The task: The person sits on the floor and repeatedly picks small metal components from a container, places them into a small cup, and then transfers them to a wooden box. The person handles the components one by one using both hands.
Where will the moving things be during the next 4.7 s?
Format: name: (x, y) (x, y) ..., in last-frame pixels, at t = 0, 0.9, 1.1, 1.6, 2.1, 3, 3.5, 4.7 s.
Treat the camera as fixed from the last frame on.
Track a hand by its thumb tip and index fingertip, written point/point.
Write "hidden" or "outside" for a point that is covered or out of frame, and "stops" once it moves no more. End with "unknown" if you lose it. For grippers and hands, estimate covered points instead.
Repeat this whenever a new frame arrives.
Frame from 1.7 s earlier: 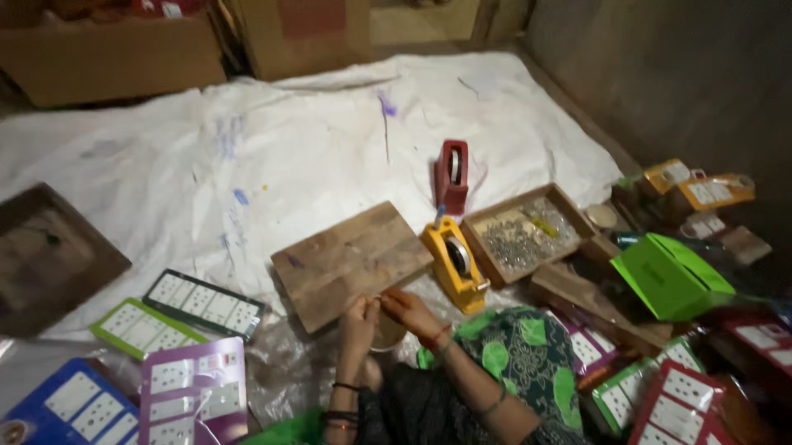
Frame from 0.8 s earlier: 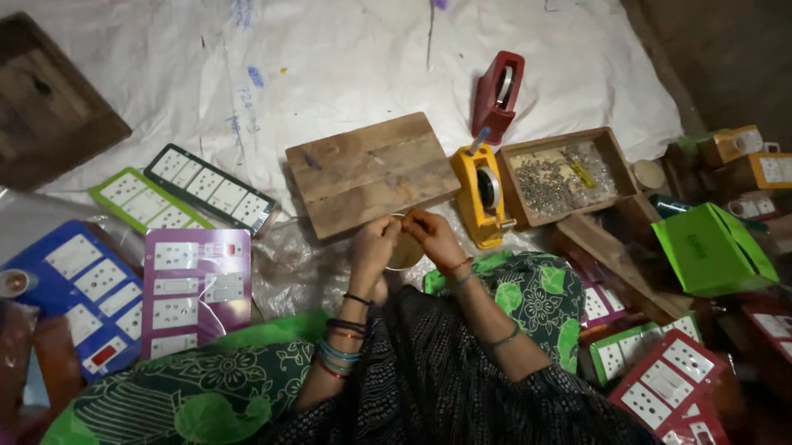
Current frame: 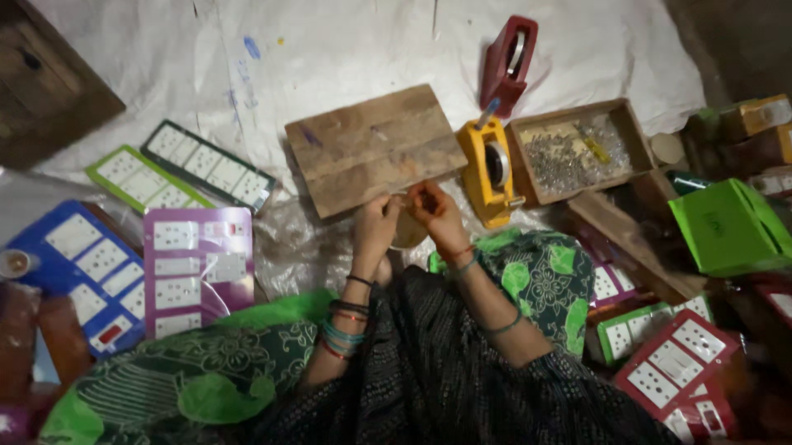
left hand: (399, 197)/(397, 203) (400, 190)/(403, 198) (384, 185)/(408, 202) (393, 187)/(408, 195) (390, 196)/(406, 208) (409, 200)/(413, 204) (406, 203)/(409, 210) (403, 200)/(400, 208)
right hand: (407, 207)/(407, 195) (410, 204)/(411, 204) (436, 198)/(429, 193) (405, 222)/(401, 212) (399, 221)/(400, 212) (423, 193)/(416, 193) (420, 207)/(420, 199) (417, 209)/(410, 196)

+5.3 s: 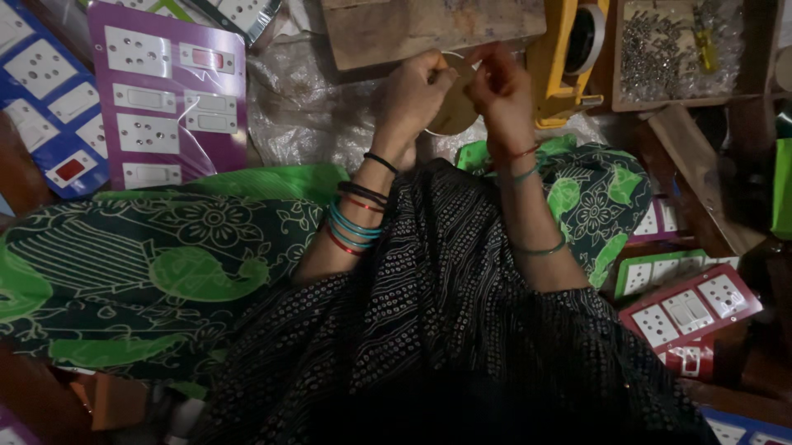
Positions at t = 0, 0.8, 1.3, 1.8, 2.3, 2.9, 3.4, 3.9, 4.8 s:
left hand: (452, 70)/(447, 78) (442, 54)/(462, 77) (440, 53)/(453, 76) (394, 55)/(408, 82) (395, 70)/(402, 81) (437, 72)/(435, 90) (453, 61)/(445, 72) stops
right hand: (468, 88)/(465, 66) (443, 108)/(447, 98) (444, 95)/(446, 89) (389, 88)/(393, 65) (407, 70)/(410, 68) (453, 65)/(449, 56) (473, 74)/(469, 68) (466, 90)/(459, 71) (462, 73)/(458, 81)

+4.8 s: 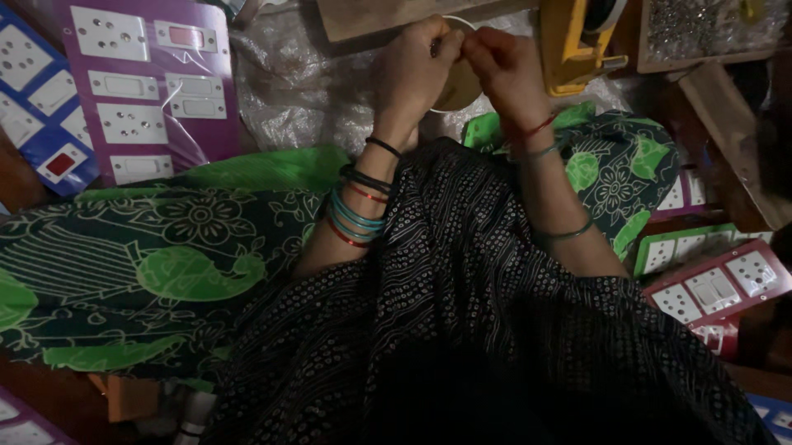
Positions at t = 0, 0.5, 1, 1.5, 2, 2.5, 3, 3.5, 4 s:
large paper cup: (452, 70) (452, 70) (452, 70) (452, 70) (458, 81) (462, 86) (468, 83) (507, 104) (467, 120)
left hand: (459, 35)/(447, 47) (456, 28)/(457, 37) (467, 17)/(466, 23) outside/(425, 20) (404, 12)/(404, 39) (409, 20)/(405, 40) (432, 22)/(429, 30) (492, 62)/(474, 79) (474, 66)/(470, 74)
right hand: (467, 43)/(463, 53) (466, 46)/(468, 45) (467, 49)/(467, 45) (483, 36)/(489, 27) (487, 80)/(486, 59) (489, 79)/(487, 55) (490, 72)/(502, 64) (490, 78)/(463, 15) (425, 107)/(432, 108)

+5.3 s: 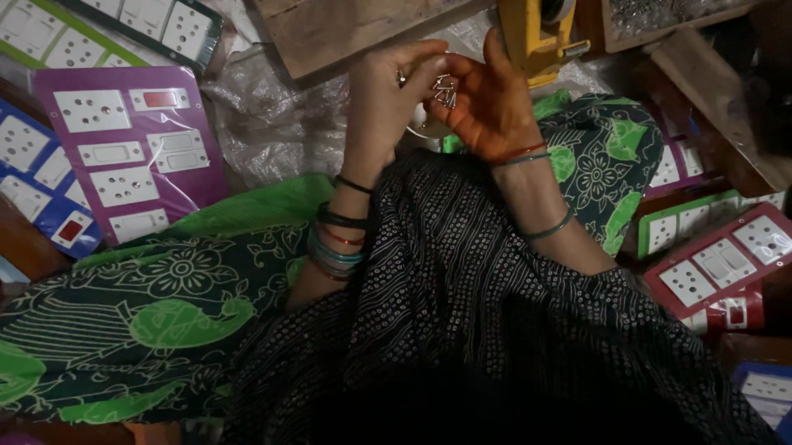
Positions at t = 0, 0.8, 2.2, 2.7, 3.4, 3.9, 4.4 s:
large paper cup: (427, 114) (427, 114) (427, 114) (427, 114) (427, 114) (470, 26) outside
handful of small metal screws: (443, 90) (416, 108) hidden hidden hidden hidden hidden
left hand: (442, 60)/(446, 42) (415, 97)/(411, 84) (366, 23)/(373, 39) (396, 48)/(404, 32) (404, 41)/(417, 48) (366, 22)/(387, 24) (365, 22)/(386, 20)
right hand: (499, 28)/(439, 54) (457, 49)/(403, 75) outside unknown

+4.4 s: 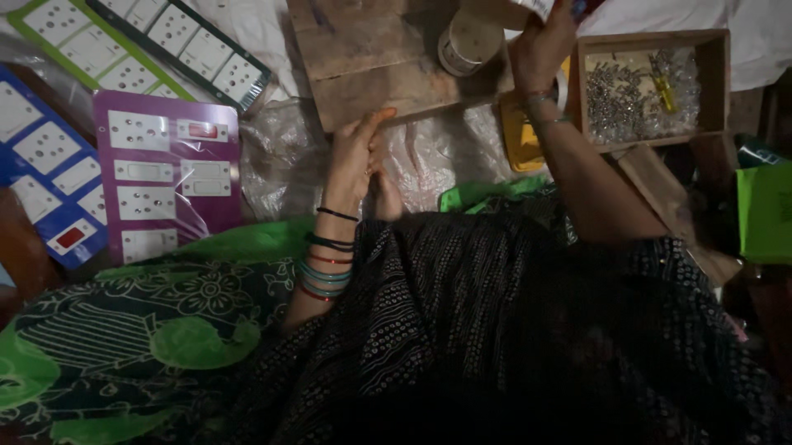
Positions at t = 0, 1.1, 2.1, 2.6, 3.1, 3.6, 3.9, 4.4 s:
large paper cup: (499, 10) (506, 2) (371, 117) stops
small paper cup: (468, 44) (468, 44) (468, 44) (468, 44) (457, 95) (449, 173) (447, 166) (447, 166)
handful of small metal screws: hidden (357, 153) (309, 112) (395, 150) (412, 178) (407, 179) (417, 178) (433, 178)
left hand: (376, 113)/(393, 114) (354, 114)/(369, 104) (283, 83)/(292, 66) (386, 120)/(408, 112) (412, 160)/(430, 149) (394, 144)/(426, 144) (415, 143)/(444, 142) (428, 141)/(444, 165)
right hand: (537, 3)/outside (530, 3)/outside outside unknown

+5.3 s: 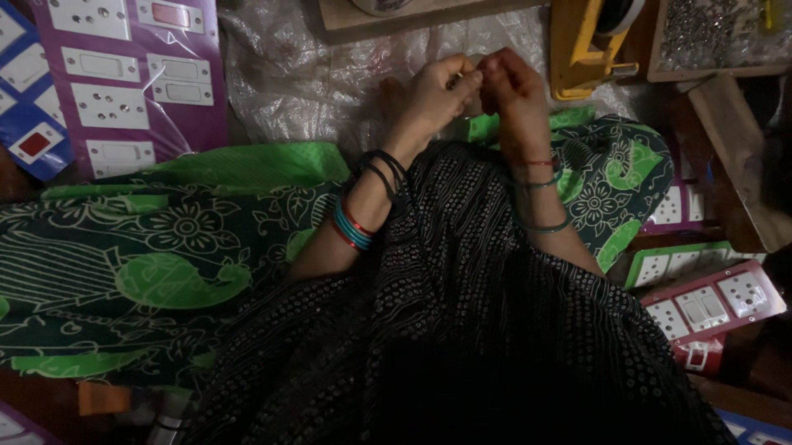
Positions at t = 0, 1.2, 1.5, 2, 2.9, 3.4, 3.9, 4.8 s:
left hand: (481, 74)/(480, 85) (460, 84)/(462, 95) (464, 78)/(463, 92) (470, 73)/(469, 76) (467, 66)/(465, 72) (455, 61)/(465, 80) (449, 63)/(465, 86) (463, 84)/(464, 90)
right hand: (490, 65)/(483, 78) (485, 89)/(475, 81) (480, 87)/(470, 77) (477, 86)/(468, 65) (479, 82)/(472, 69) (491, 72)/(490, 66) (452, 106)/(455, 100) (479, 93)/(483, 80)

